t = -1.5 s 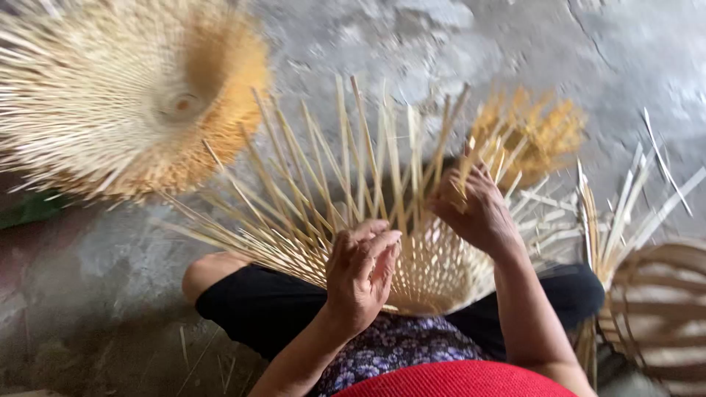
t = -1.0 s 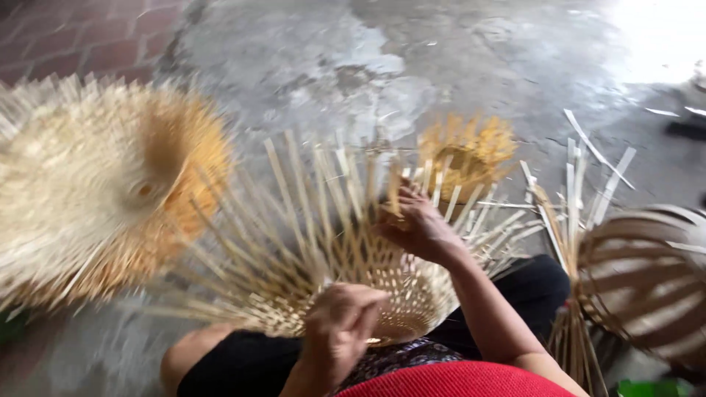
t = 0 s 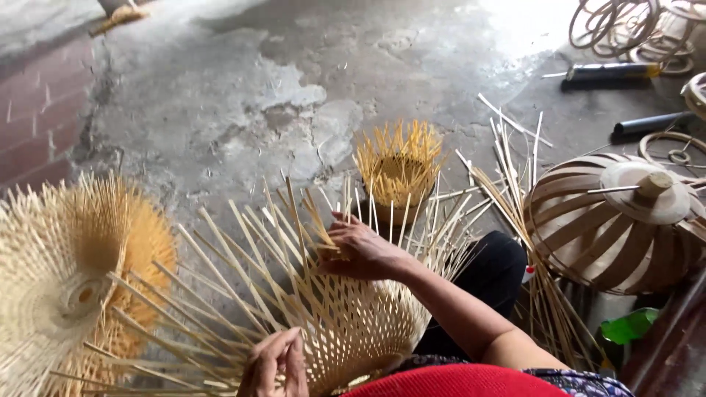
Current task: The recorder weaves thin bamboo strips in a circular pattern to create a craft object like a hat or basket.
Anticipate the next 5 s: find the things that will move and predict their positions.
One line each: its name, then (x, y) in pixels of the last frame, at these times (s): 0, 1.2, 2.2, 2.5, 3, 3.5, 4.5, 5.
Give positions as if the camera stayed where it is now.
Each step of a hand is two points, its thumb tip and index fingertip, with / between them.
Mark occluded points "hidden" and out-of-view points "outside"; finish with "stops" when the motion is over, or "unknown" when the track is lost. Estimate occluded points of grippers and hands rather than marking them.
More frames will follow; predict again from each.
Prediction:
partly woven pale bamboo basket: (336, 314) (313, 327) (336, 316) (331, 318) (327, 318) (330, 312) (327, 322) (331, 318)
left hand: (302, 345)/(292, 333) (289, 320)/(261, 305) (321, 316)/(319, 315) (326, 313)/(323, 314) (318, 308)/(308, 312) (320, 314)/(313, 313) (323, 303)/(315, 305) (315, 310)/(307, 308)
right hand: (319, 266)/(312, 250) (306, 267)/(322, 254) (317, 268)/(305, 247) (316, 281)/(309, 271) (325, 292)/(319, 285) (314, 278)/(313, 265) (307, 296)/(308, 297) (310, 271)/(309, 261)

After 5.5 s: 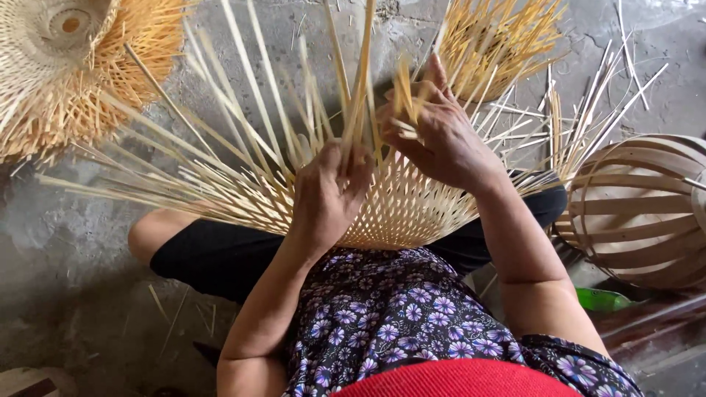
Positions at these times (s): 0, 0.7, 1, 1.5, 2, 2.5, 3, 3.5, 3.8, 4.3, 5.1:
partly woven pale bamboo basket: (386, 198) (393, 199) (397, 199) (384, 199) (378, 190) (359, 191) (355, 197) (352, 200) (354, 201) (358, 200) (353, 200)
left hand: (369, 166)/(359, 160) (386, 194)/(386, 194) (392, 187)/(386, 188) (376, 173)/(359, 170) (379, 190)/(376, 182) (379, 182)/(379, 178) (371, 181)/(369, 174) (359, 171)/(352, 167) (357, 182)/(351, 173) (367, 181)/(364, 181) (355, 173)/(348, 174)
right hand: (384, 133)/(389, 129) (397, 124)/(407, 129) (376, 150)/(382, 136) (389, 163)/(392, 158) (410, 89)/(417, 111) (389, 138)/(391, 122) (378, 150)/(374, 121) (374, 160)/(375, 138) (368, 151)/(377, 135) (360, 140)/(381, 129) (357, 139)/(367, 122)

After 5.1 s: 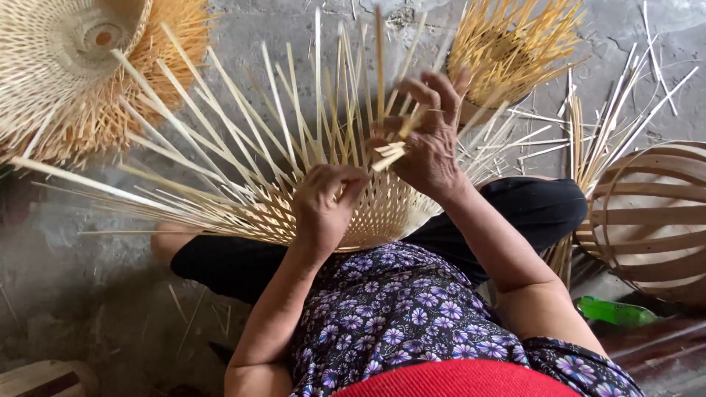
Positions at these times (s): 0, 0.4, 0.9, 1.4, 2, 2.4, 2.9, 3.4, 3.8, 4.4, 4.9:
left hand: (365, 176)/(357, 177) (317, 174)/(304, 146) (348, 185)/(331, 153) (351, 184)/(340, 161) (358, 187)/(361, 187) (371, 188)/(372, 188) (364, 179)/(358, 175) (363, 185)/(359, 186) (372, 187)/(368, 189) (373, 188)/(368, 186) (364, 185)/(357, 186)
right hand: (366, 143)/(376, 126) (371, 130)/(381, 126) (366, 136)/(377, 130) (367, 139)/(382, 130) (378, 142)/(383, 122) (373, 156)/(403, 147) (375, 165)/(378, 164) (375, 137)/(381, 117) (368, 151)/(376, 131) (372, 162)/(373, 151) (365, 151)/(370, 134)

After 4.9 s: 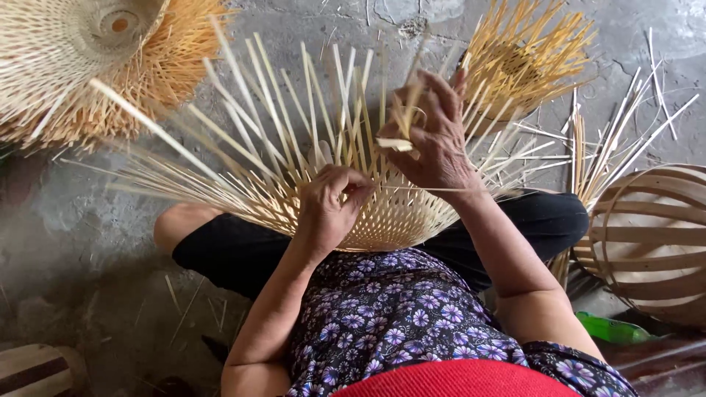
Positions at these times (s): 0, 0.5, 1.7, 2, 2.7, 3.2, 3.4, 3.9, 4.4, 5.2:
left hand: (371, 188)/(365, 188) (330, 181)/(326, 164) (382, 194)/(374, 191) (389, 193)/(382, 190) (382, 180)/(372, 175) (383, 183)/(369, 183) (389, 190)/(389, 192) (378, 180)/(364, 180) (373, 183)/(364, 180) (347, 171)/(325, 121)
right hand: (375, 154)/(382, 138) (387, 144)/(395, 140) (397, 162)/(393, 115) (398, 150)/(405, 132) (405, 171)/(405, 155) (397, 154)/(393, 120) (392, 159)/(399, 136) (389, 161)/(391, 139) (393, 143)/(384, 117) (389, 138)/(393, 127)

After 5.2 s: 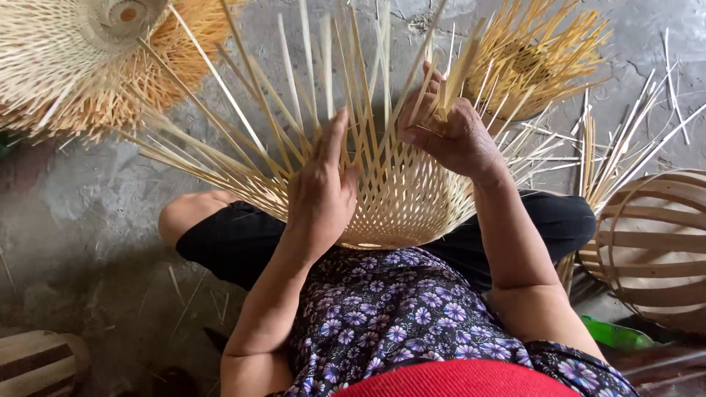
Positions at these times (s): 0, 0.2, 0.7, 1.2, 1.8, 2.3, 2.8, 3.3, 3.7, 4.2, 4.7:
partly woven pale bamboo basket: (384, 198) (385, 197) (387, 196) (397, 202) (394, 198) (397, 195) (401, 199) (394, 197) stops
left hand: (356, 164)/(337, 112) (362, 169)/(339, 117) (361, 173)/(357, 165) (390, 181)/(392, 175) (392, 169)/(383, 165) (379, 180)/(386, 181) (393, 182)/(398, 183) (384, 167)/(373, 166) (392, 177)/(384, 173) (391, 182)/(383, 180) (382, 176)/(379, 174)
right hand: (399, 132)/(403, 122) (396, 135)/(402, 125) (401, 125)/(409, 121) (406, 136)/(413, 125) (403, 154)/(412, 146) (405, 134)/(407, 112) (396, 152)/(426, 139) (397, 153)/(409, 150) (402, 160)/(408, 148) (396, 152)/(402, 146) (403, 136)/(406, 131)

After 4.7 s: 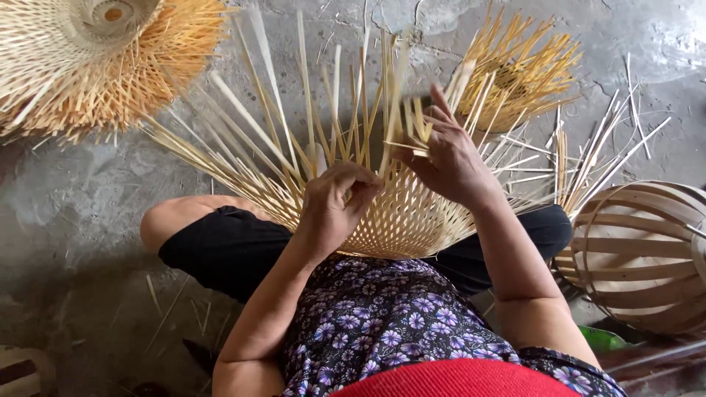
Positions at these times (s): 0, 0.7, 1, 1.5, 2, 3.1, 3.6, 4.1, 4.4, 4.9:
left hand: (378, 187)/(376, 185) (363, 177)/(343, 129) (366, 175)/(330, 150) (365, 175)/(345, 145) (374, 184)/(358, 180) (392, 185)/(387, 177) (390, 194)/(385, 186) (394, 194)/(391, 193) (388, 186)/(375, 182) (385, 192)/(382, 186)
right hand: (399, 148)/(402, 143) (414, 141)/(425, 147) (413, 138)/(419, 134) (406, 139)/(412, 135) (405, 138)/(414, 133) (408, 167)/(417, 160) (411, 158)/(417, 160) (400, 162)/(404, 147) (402, 158)/(408, 146) (413, 137)/(424, 136)

